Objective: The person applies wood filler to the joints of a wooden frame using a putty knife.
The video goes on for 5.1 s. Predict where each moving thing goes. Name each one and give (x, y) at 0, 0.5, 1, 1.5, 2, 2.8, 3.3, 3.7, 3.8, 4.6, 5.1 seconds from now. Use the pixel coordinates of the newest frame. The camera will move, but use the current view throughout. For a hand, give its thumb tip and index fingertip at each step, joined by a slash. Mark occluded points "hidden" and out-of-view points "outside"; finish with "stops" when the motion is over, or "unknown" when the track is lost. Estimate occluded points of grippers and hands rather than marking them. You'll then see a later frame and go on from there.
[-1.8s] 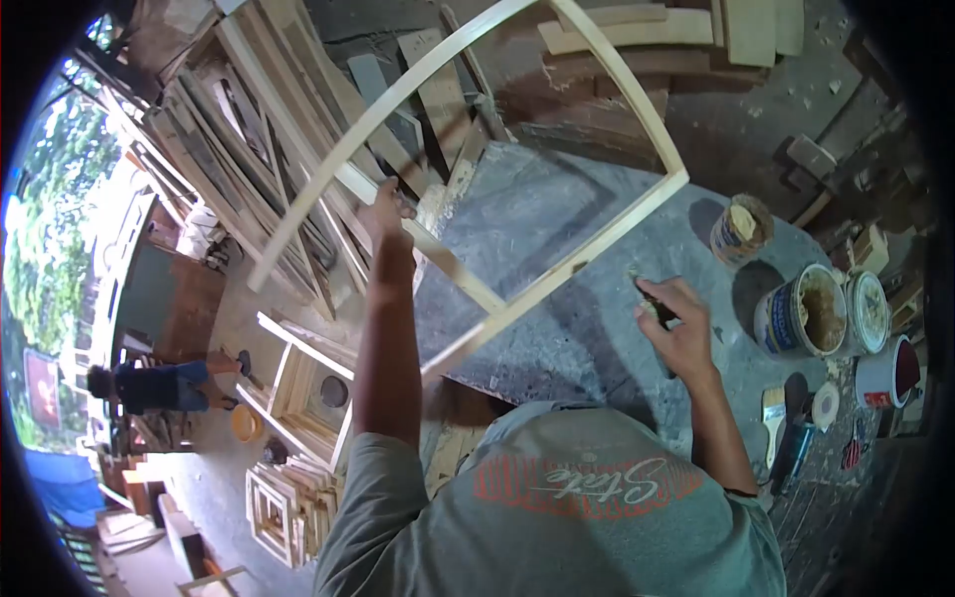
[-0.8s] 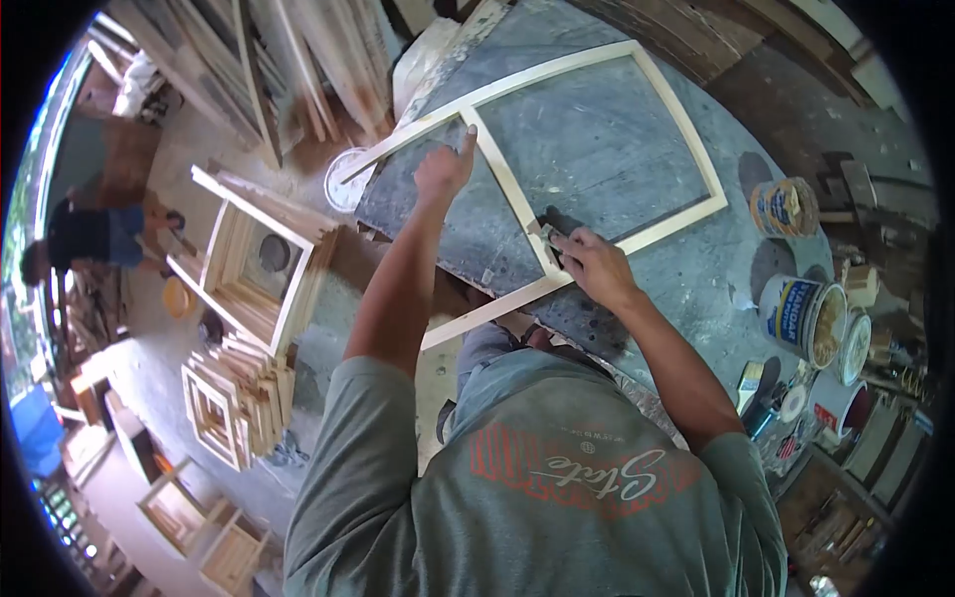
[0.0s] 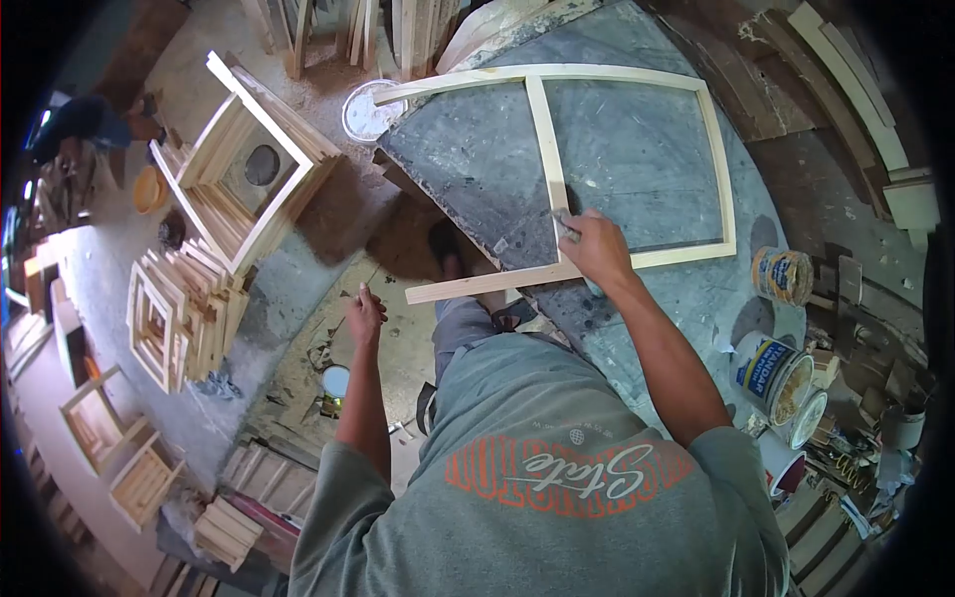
light wooden frame with crossbar: (552, 167) (553, 168) (552, 168) (553, 169) (552, 170) (552, 166) (552, 166) (552, 166) (552, 166) (516, 168) (503, 163)
putty knife with green handle: (570, 231) (572, 239) (583, 262) (584, 267) (567, 291) (566, 247) (578, 206) (617, 220) (641, 243) (720, 329) (684, 282)
left hand: (362, 281)/(378, 302) (388, 272)/(403, 291) (392, 275)/(408, 294) (388, 278)/(407, 297) (389, 279)/(405, 299) (374, 273)/(391, 291) (345, 267)/(361, 284) (396, 185)/(402, 200) (442, 171)/(444, 185) (569, 303)/(585, 284) (552, 302)/(562, 286)
right hand: (566, 237)/(565, 224) (564, 242)/(566, 228) (591, 275)/(579, 257) (587, 283)/(580, 264) (562, 303)/(561, 282) (561, 255)/(563, 236) (576, 220)/(578, 203) (609, 228)/(611, 209) (632, 249)/(635, 229) (715, 330)/(721, 315) (687, 302)/(686, 286)

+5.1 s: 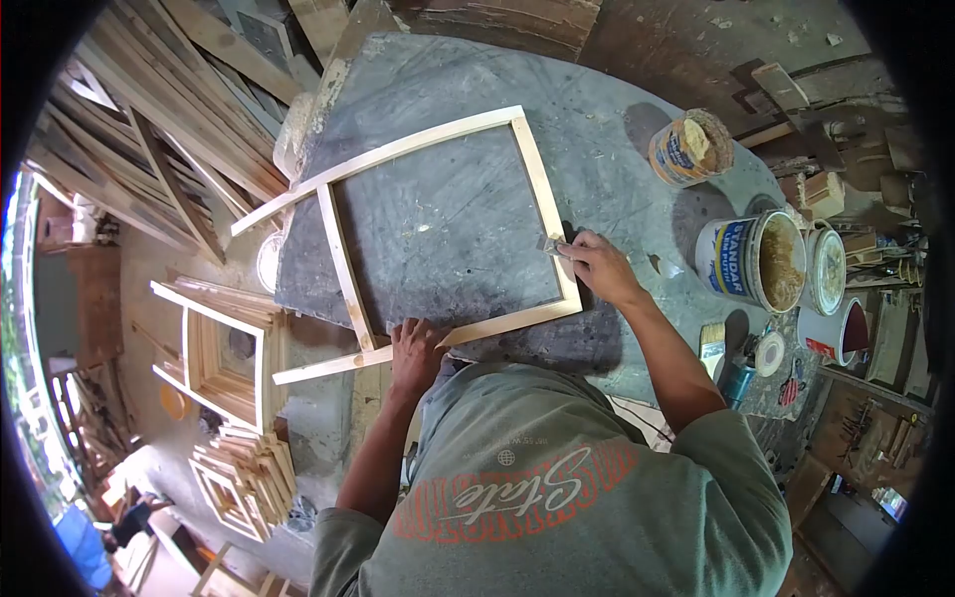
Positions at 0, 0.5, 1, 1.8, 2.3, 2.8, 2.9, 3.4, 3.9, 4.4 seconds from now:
light wooden frame with crossbar: (343, 269) (342, 267) (342, 266) (342, 265) (342, 265) (343, 266) (344, 267) (341, 271) (328, 280) (340, 269)
putty knife with green handle: (561, 249) (567, 267) (559, 211) (542, 151) (529, 122) (535, 147) (532, 123) (600, 184) (637, 219) (540, 138)
right hand: (577, 266)/(564, 252) (570, 280)/(568, 268) (557, 224)/(557, 212) (543, 162)/(534, 150) (528, 129)/(522, 121) (531, 152)/(538, 148) (524, 130)/(525, 124) (586, 192)/(584, 177) (624, 221)/(621, 202) (541, 153)/(534, 138)

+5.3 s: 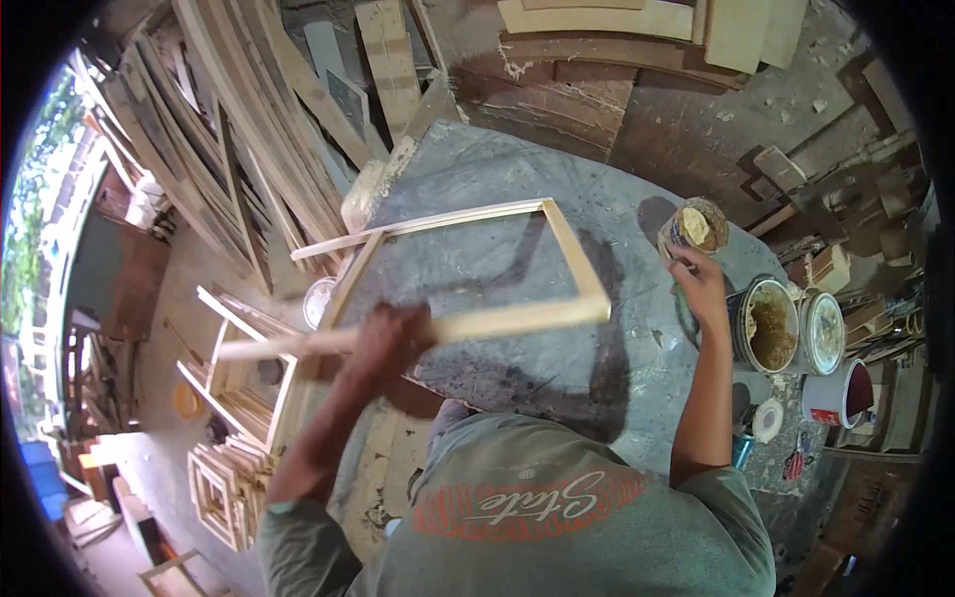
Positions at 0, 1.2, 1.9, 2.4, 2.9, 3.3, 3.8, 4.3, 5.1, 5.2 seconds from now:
light wooden frame with crossbar: (346, 284) (384, 282) (389, 259) (390, 246) (393, 235) (384, 228) (384, 238) (385, 236) (387, 226) (389, 225)
putty knife with green handle: (683, 263) (643, 255) (634, 220) (621, 186) (605, 265) (561, 215) (531, 262) (595, 259) (556, 271) (548, 277)
left hand: (434, 345)/(426, 318) (446, 177)/(436, 155) (445, 142)/(436, 128) (446, 132)/(437, 120) (448, 121)/(438, 111) stops
right hand: (670, 265)/(668, 247) (634, 255)/(641, 233) (625, 224)/(628, 197) (612, 200)/(618, 175) (598, 257)/(611, 242) (573, 205)/(578, 211) (540, 240)/(550, 240) (593, 265)/(598, 248) (566, 257)/(578, 257) (552, 262)/(564, 260)

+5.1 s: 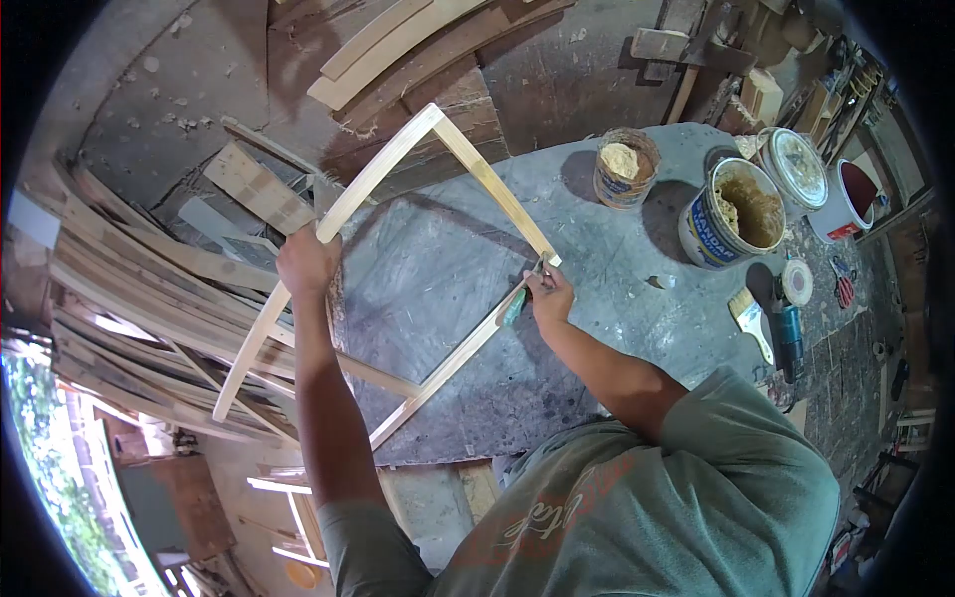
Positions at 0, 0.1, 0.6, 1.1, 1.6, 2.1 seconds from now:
putty knife with green handle: (525, 291) (523, 301) (546, 294) (545, 295) (554, 305) (564, 274)
right hand: (526, 274)/(537, 265) (517, 287)/(526, 276) (538, 277)/(543, 267) (540, 280)/(546, 270) (545, 293)/(549, 282) (562, 285)/(560, 270)

